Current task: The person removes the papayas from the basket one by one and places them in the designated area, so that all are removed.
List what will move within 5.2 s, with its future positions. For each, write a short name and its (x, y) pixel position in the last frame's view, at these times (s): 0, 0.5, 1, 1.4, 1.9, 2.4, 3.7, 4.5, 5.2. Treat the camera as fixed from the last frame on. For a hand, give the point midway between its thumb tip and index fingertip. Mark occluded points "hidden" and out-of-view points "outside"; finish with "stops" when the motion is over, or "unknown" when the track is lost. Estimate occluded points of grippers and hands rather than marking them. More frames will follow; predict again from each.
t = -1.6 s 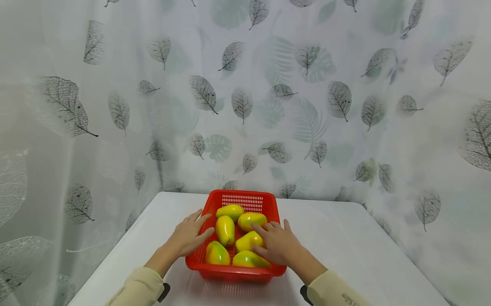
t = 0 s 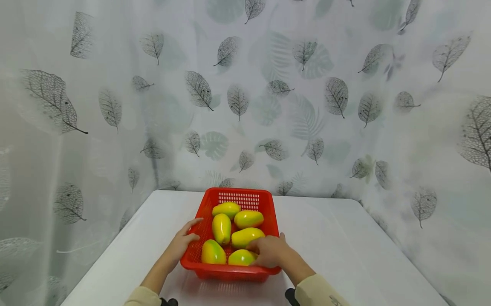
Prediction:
yellow-green papaya: (244, 258) (243, 253) (251, 224) (281, 215) (293, 244) (293, 250) stops
right hand: (250, 258) (247, 253) (259, 222) (289, 212) (299, 242) (300, 247) (284, 218) (248, 227) (241, 239)

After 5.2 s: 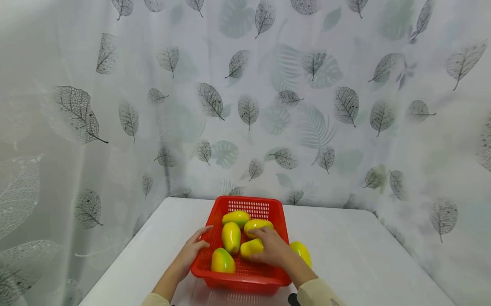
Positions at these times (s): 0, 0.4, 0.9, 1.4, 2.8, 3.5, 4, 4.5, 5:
yellow-green papaya: (255, 249) (254, 249) (251, 251) (250, 250) (264, 224) (297, 219) (314, 228) (320, 245) (320, 252)
right hand: (250, 247) (251, 249) (250, 255) (253, 253) (266, 225) (302, 216) (319, 224) (327, 241) (324, 247)

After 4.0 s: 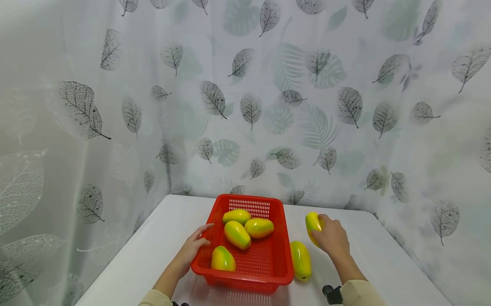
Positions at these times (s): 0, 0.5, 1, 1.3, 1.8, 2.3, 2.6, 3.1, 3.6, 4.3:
yellow-green papaya: (315, 229) (321, 245) (320, 253) (320, 255) stops
right hand: (320, 225) (327, 242) (324, 247) (324, 249) (319, 242) (299, 229) (288, 225) (257, 232) (233, 250) (223, 260)

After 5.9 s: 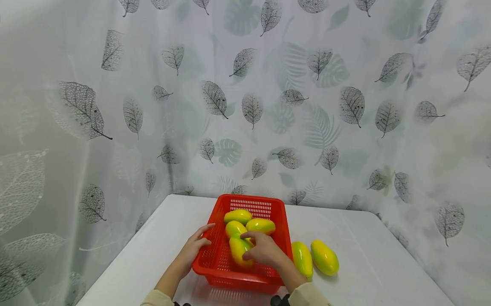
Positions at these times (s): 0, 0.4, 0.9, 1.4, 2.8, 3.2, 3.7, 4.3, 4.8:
yellow-green papaya: (242, 251) (248, 248) (256, 242) (265, 237) (293, 228) (305, 228) (320, 230) (339, 237) (349, 247)
right hand: (243, 248) (248, 245) (257, 240) (267, 235) (297, 227) (308, 226) (323, 227) (342, 234) (351, 245)

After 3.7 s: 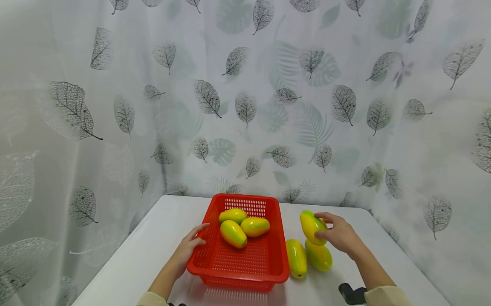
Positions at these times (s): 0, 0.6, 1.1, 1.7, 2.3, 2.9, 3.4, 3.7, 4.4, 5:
yellow-green papaya: (314, 228) (332, 234) (342, 244) (344, 261) stops
right hand: (317, 224) (335, 230) (344, 241) (345, 260) (345, 259) (340, 247) (327, 235) (316, 230) (297, 222) (275, 218)

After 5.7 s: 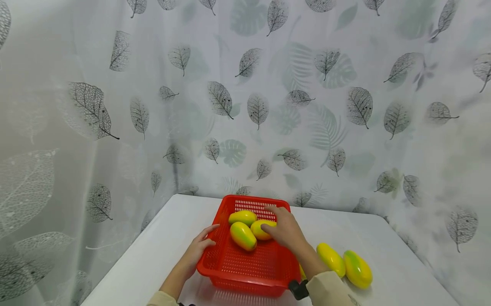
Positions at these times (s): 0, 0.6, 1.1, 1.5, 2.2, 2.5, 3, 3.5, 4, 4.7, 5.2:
right hand: (265, 218) (258, 215) (253, 217) (251, 217) (247, 217) (248, 216) (242, 222) (241, 225) (238, 232) (236, 240) (236, 239)

